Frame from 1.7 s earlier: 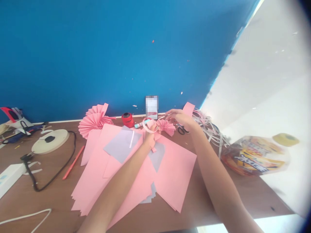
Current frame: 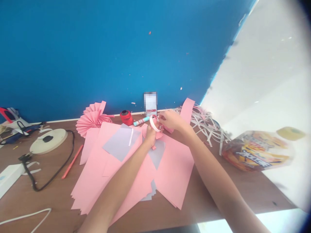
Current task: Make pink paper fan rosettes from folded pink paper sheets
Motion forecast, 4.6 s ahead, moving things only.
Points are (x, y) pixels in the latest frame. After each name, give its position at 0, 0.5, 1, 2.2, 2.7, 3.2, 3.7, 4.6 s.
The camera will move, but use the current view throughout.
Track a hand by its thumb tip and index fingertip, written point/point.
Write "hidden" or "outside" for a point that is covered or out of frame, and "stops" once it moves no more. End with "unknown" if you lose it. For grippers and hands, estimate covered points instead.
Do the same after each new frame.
white tape roll: (155, 124) (155, 124) (158, 125) (159, 126) (158, 124) (157, 123) (163, 120) (163, 117)
accordion-folded pink paper strip: (157, 132) (157, 132) (159, 133) (159, 135) (159, 133) (159, 132) (157, 125) (158, 127)
left hand: (160, 122)/(160, 124) (162, 122)/(161, 126) (164, 123)/(163, 127) stops
right hand: (162, 119)/(163, 123) (198, 99)/(197, 99) (180, 108)/(176, 103) (161, 117)/(158, 119) (177, 107)/(174, 109) (180, 104)/(180, 101) (161, 112)/(161, 112) unknown

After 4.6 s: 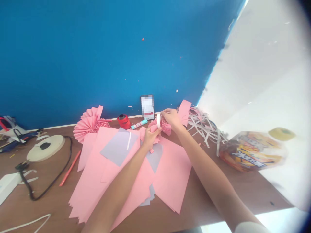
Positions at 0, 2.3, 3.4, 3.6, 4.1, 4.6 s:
white tape roll: (159, 120) (160, 129) (160, 128) (159, 128) (158, 126) (160, 124)
left hand: (162, 128)/(160, 133) (154, 123)/(156, 124) stops

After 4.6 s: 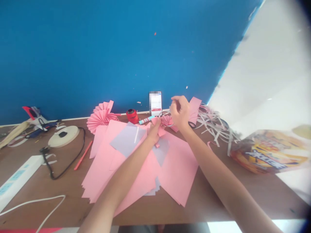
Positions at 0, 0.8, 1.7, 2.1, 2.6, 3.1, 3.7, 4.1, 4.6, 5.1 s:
white tape roll: (168, 117) (167, 113) (171, 106) (174, 106) (171, 108) hidden hidden hidden hidden hidden
accordion-folded pink paper strip: (159, 127) (159, 127) (162, 127) (165, 128) (167, 129) (169, 123) (170, 119) (169, 121) (170, 124) (169, 124)
left hand: (160, 117)/(162, 120) (159, 117)/(161, 120) (158, 117)/(166, 119) (167, 122)/(165, 118) (166, 121)/(163, 122) (165, 119)/(163, 121) (166, 120)/(165, 119) (167, 121)/(166, 118) (169, 122)/(168, 117) (170, 122)/(169, 117)
right hand: (175, 101)/(170, 100) (180, 101)/(180, 94) (168, 99)/(172, 89) (171, 103)/(172, 96) (170, 109)/(166, 111) (167, 120)/(171, 123) (178, 107)/(175, 101) (174, 117)/(171, 120) (172, 121)/(169, 123) (171, 123)/(168, 124)

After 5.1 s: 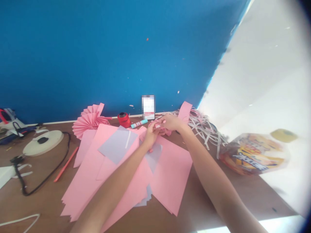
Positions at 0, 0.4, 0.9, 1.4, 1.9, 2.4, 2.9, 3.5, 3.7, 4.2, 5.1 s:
left hand: (163, 126)/(162, 121) (162, 125)/(164, 122) (160, 125)/(163, 125) (161, 125)/(164, 125) (160, 125)/(163, 125) (159, 125)/(161, 124) (159, 124)/(160, 122) (164, 127)/(168, 126) (160, 124)/(167, 129) (159, 124)/(161, 128) (162, 128)/(164, 132)
right hand: (163, 127)/(161, 128) (160, 126)/(162, 128) (162, 126)/(166, 129) (171, 126)/(172, 128) (175, 126)/(172, 126) (174, 125)/(173, 126) (172, 125)/(173, 127) (170, 120)/(167, 118) (172, 119)/(168, 119) (167, 122)/(163, 122) (158, 119)/(156, 119)

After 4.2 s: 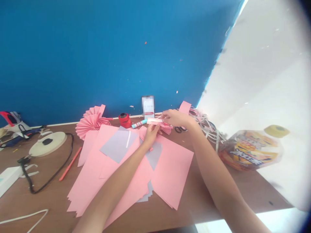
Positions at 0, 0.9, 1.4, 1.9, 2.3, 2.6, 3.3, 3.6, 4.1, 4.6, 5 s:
left hand: (159, 123)/(161, 127) (162, 128)/(164, 131) (163, 129)/(166, 131) (163, 129)/(166, 131) (163, 129)/(166, 131) (163, 130)/(166, 132) (164, 130)/(167, 132) (159, 125)/(164, 132) (155, 123)/(159, 128) (149, 122)/(154, 123) (149, 122)/(153, 122)
right hand: (166, 121)/(162, 121) (158, 118)/(156, 119) (158, 117)/(156, 117) (157, 117)/(155, 116) (156, 115)/(154, 115) (156, 115)/(155, 113) (157, 113)/(155, 111) (158, 114)/(156, 113) (157, 117)/(155, 117) (160, 122)/(157, 121) (165, 129)/(163, 131)

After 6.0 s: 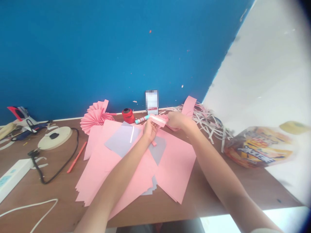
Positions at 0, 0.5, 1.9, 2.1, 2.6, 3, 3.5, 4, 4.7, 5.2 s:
white tape roll: hidden hidden hidden hidden hidden hidden (167, 103) (166, 112) hidden hidden
accordion-folded pink paper strip: (158, 120) (159, 120) (163, 119) (162, 120) (162, 120) (162, 122) (162, 133) (164, 131) (158, 122) (155, 121)
left hand: (153, 118)/(156, 116) (151, 116)/(155, 116) (164, 122)/(162, 118) (166, 122)/(165, 119) (165, 123)/(166, 122) (163, 118)/(162, 121) (168, 126)/(166, 129) (167, 123)/(168, 122) (155, 112)/(155, 114) (152, 110)/(151, 113)
right hand: (175, 128)/(171, 127) (175, 127)/(172, 127) (177, 112)/(172, 114) (172, 114)/(169, 117) (170, 119)/(169, 121) (165, 115)/(163, 118) (169, 104)/(165, 107) (165, 112)/(158, 102) (180, 113)/(181, 112) (161, 115)/(160, 114)

